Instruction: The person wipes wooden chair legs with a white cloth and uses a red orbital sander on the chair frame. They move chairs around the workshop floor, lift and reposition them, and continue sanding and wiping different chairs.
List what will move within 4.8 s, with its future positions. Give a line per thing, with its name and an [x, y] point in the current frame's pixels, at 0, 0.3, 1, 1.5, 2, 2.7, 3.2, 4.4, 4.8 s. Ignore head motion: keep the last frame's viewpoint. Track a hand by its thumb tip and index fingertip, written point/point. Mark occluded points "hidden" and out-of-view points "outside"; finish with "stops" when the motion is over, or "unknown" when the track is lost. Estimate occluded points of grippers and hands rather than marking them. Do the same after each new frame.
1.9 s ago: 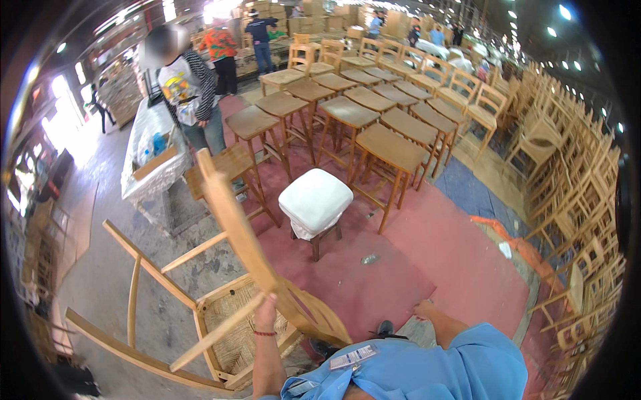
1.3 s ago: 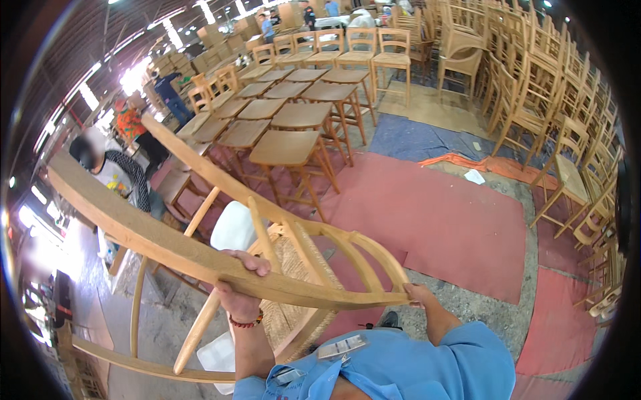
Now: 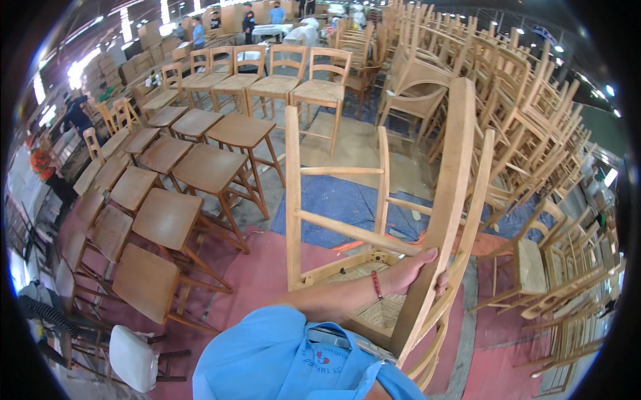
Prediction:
wooden chair with woven seat: [376, 290] [377, 214] [372, 169] [383, 154] [356, 124] [353, 106] [356, 110] [326, 91] [300, 92]
left hand: [432, 247]/[446, 271] [424, 152]/[437, 169] [380, 118]/[385, 128] [368, 128]/[370, 137] [357, 113]/[353, 119] [328, 134]/[322, 138] [339, 155]/[345, 162] [309, 122]/[315, 135] [284, 124]/[290, 136]
right hand: [401, 334]/[397, 337] [402, 251]/[400, 256] [414, 187]/[415, 192] [445, 162]/[446, 166] [416, 96]/[420, 99] [383, 71]/[384, 65] [367, 61]/[371, 58] [335, 53]/[333, 54] [316, 52]/[314, 51]

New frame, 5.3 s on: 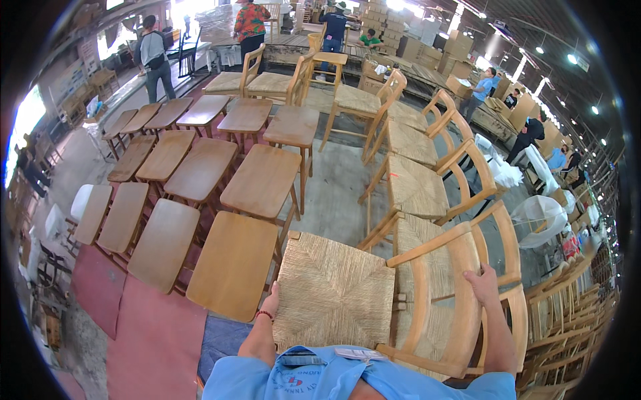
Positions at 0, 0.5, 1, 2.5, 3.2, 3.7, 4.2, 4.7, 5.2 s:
wooden chair with woven seat: [339, 295] [365, 219] [350, 167] [354, 101] [361, 89] [353, 86] [358, 89] [369, 97] [360, 88]
left hand: [274, 283]/[275, 297] [289, 236]/[287, 254] [295, 199]/[293, 218] [316, 140]/[309, 157] [324, 121]/[318, 135] stops
right hand: [468, 274]/[476, 268] [464, 217]/[467, 216] [444, 169]/[449, 169] [415, 107]/[418, 108] [413, 97]/[415, 99] [405, 95]/[407, 97] stops

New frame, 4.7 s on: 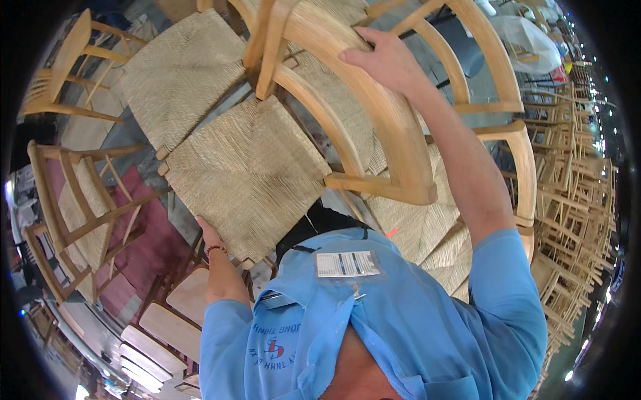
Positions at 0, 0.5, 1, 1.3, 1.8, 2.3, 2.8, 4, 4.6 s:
wooden chair with woven seat: [252, 174] [211, 214] [237, 251] [279, 288] [305, 318] [305, 318] hidden hidden hidden
left hand: [196, 218]/[213, 219] [205, 217]/[220, 227] [227, 216]/[228, 223] [277, 269]/[276, 267] [357, 321]/[359, 314] [392, 342]/[392, 335] [412, 349]/[412, 342] outside outside
right hand: [348, 60]/[360, 38] [376, 72]/[388, 53] [399, 75]/[401, 51] [380, 72]/[375, 49] [326, 228]/[318, 213] [348, 350]/[337, 344] [378, 385]/[374, 380] outside outside

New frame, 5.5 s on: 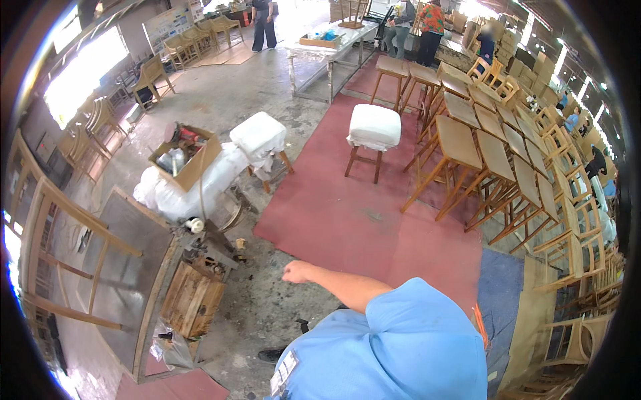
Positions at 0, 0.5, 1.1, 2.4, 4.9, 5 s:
wooden chair with woven seat: [48, 228] [48, 228] [44, 244] [39, 241] [241, 106] [245, 102]
left hand: [262, 370]/[267, 374] [63, 351]/[65, 349] [37, 309]/[37, 312] unknown
right hand: [281, 282]/[284, 278] [133, 235]/[139, 233] [49, 216]/[50, 197] [42, 208]/[44, 217] [309, 145]/[304, 145] [301, 141]/[294, 143]

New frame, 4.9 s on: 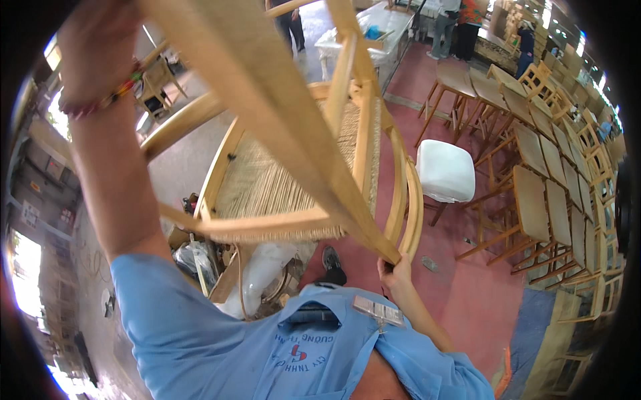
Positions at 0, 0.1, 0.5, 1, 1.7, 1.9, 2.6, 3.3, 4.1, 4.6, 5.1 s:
wooden chair with woven seat: [285, 165] [288, 149] [266, 96] [289, 114] [288, 115] [284, 119] [281, 121] [285, 121] [287, 125] [291, 124] [270, 136]
right hand: [399, 249]/[391, 249] [383, 233]/[373, 234] [360, 174]/[359, 178] [336, 99]/[330, 90] stops

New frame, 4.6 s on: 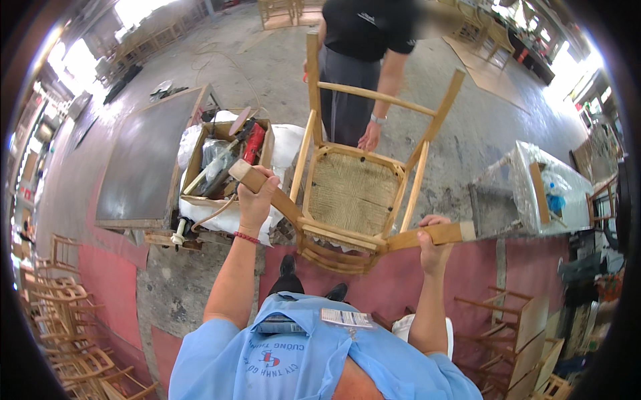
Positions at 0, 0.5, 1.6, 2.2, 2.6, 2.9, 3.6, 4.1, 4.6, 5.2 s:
wooden chair with woven seat: [351, 195] [329, 176] [328, 174] [325, 165] [322, 161] [319, 156] [323, 151] [324, 162] [312, 161] [325, 162]
left hand: [277, 177]/[269, 173] [282, 186]/[275, 178] [247, 170]/[261, 157] [249, 159]/[263, 157] [248, 160]/[262, 157] [248, 160]/[262, 157] [251, 151]/[264, 150] [250, 159]/[264, 158] stops
right hand: [423, 235]/[431, 226] [424, 232]/[433, 222] [424, 230]/[435, 220] [401, 201]/[434, 181] [452, 172]/[480, 154] [457, 182]/[465, 172] [466, 182]/[473, 176] [456, 194]/[460, 199] stops

